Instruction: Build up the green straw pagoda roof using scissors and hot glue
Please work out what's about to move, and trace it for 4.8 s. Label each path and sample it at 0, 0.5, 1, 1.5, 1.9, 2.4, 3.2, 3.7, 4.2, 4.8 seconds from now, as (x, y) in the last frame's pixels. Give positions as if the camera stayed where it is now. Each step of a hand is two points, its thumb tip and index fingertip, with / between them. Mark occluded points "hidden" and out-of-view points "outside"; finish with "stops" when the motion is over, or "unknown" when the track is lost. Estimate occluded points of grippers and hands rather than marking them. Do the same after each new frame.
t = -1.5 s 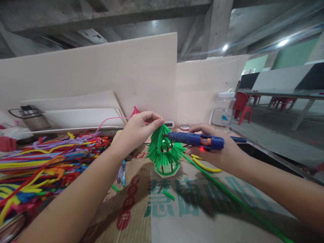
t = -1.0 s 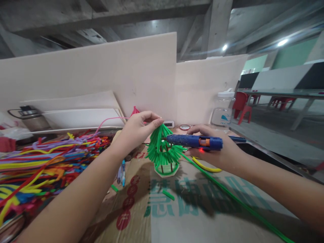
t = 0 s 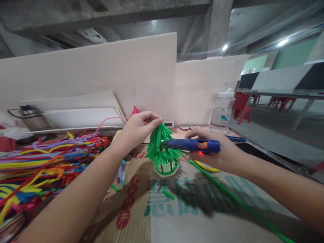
green pipe-cleaner pagoda: (164, 151) (164, 150) (164, 150) (164, 151) (160, 149) (156, 144) (157, 147) (159, 149) stops
blue hot glue gun: hidden hidden hidden hidden (192, 129) (177, 130) stops
long green pipe cleaner: (233, 198) (233, 198) (233, 198) (233, 198) (233, 198) (233, 198) (233, 198) (233, 198) (216, 173) (199, 185)
left hand: (163, 120)/(160, 124) (163, 120)/(160, 125) (163, 120)/(161, 125) (163, 120)/(160, 124) (157, 116)/(155, 120) (153, 113)/(149, 118) (155, 116)/(152, 121) (158, 118)/(155, 122) (158, 116)/(156, 121) (157, 120)/(154, 123)
right hand: (185, 157)/(182, 141) (184, 160)/(182, 143) (185, 159)/(182, 143) (187, 147)/(190, 141) (190, 134)/(192, 134) (175, 135)/(177, 135) (173, 135)/(175, 134) (183, 149)/(188, 152) (185, 130)/(189, 135) (174, 143)/(176, 147)

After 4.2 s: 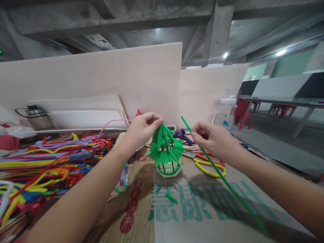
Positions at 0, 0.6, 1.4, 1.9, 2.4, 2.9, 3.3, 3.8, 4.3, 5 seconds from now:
green pipe-cleaner pagoda: (167, 151) (166, 151) (169, 148) (168, 148) (169, 149) (170, 149) (172, 149) (173, 150) (180, 154) (186, 152)
long green pipe cleaner: (223, 177) (206, 188) (197, 188) (195, 188) (194, 188) (196, 189) (201, 187) (191, 191) (187, 192) (195, 197)
left hand: (165, 120)/(161, 124) (164, 123)/(160, 126) (168, 123)/(164, 126) (169, 124)/(165, 127) (168, 123)/(165, 126) (170, 124)/(167, 127) (172, 129)/(169, 127) (172, 129)/(170, 127) (177, 135)/(177, 128) (186, 151)/(188, 123)
right hand: (190, 133)/(194, 139) (180, 146)/(182, 150) (177, 150)/(179, 154) (174, 151)/(176, 154) (175, 148)/(178, 153) (173, 156)/(183, 165) (178, 150)/(186, 157) (179, 146)/(176, 147) (181, 138)/(180, 140) (183, 131)/(180, 128)

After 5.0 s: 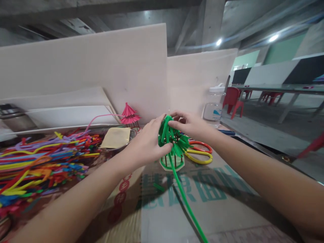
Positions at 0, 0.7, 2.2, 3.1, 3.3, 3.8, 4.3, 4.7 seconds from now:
long green pipe cleaner: (180, 186) (165, 185) (149, 181) (148, 181) (151, 184) stops
left hand: (170, 143)/(172, 114) (168, 143)/(164, 116) (162, 138)/(163, 120) (165, 131)/(161, 119) (151, 116)/(149, 128) (146, 153)/(144, 160) (146, 155)/(143, 163) (140, 135)/(140, 147)
right hand: (168, 123)/(165, 120) (169, 121)/(169, 118) (166, 130)/(167, 120) (165, 126)/(165, 124) (177, 107)/(175, 114) (179, 129)/(183, 136) (174, 133)/(177, 136) (175, 108)/(171, 111)

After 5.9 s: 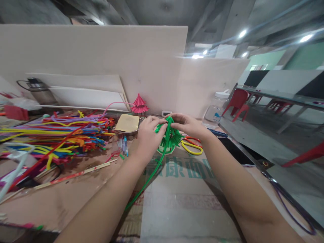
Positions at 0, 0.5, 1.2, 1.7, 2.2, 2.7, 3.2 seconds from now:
long green pipe cleaner: (154, 172) (154, 173) (191, 161) (191, 162) (188, 164) (187, 164) (187, 166)
right hand: (170, 126)/(163, 120) (171, 125)/(163, 121) (170, 119)/(167, 119) (170, 121)/(168, 120) (172, 120)/(166, 121) (168, 124)/(161, 124) (168, 123)/(168, 122)

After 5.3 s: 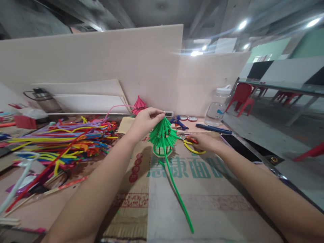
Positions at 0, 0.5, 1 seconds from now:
scissors with yellow and red handles: (188, 142) (198, 133) (207, 137)
left hand: (165, 115)/(164, 116) (162, 128)/(155, 118) (161, 138)/(154, 124)
right hand: (190, 145)/(186, 139) (197, 138)/(195, 132) (207, 143)/(203, 138)

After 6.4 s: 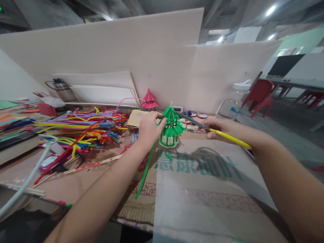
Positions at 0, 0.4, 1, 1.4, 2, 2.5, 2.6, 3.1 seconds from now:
scissors with yellow and red handles: hidden (210, 130) (205, 133) (203, 135) (196, 139) (194, 138) stops
left hand: (165, 120)/(163, 119) (164, 119)/(164, 120) (151, 120)/(150, 126) (158, 123)/(159, 126) (161, 129)/(160, 128) (160, 125)/(160, 127) stops

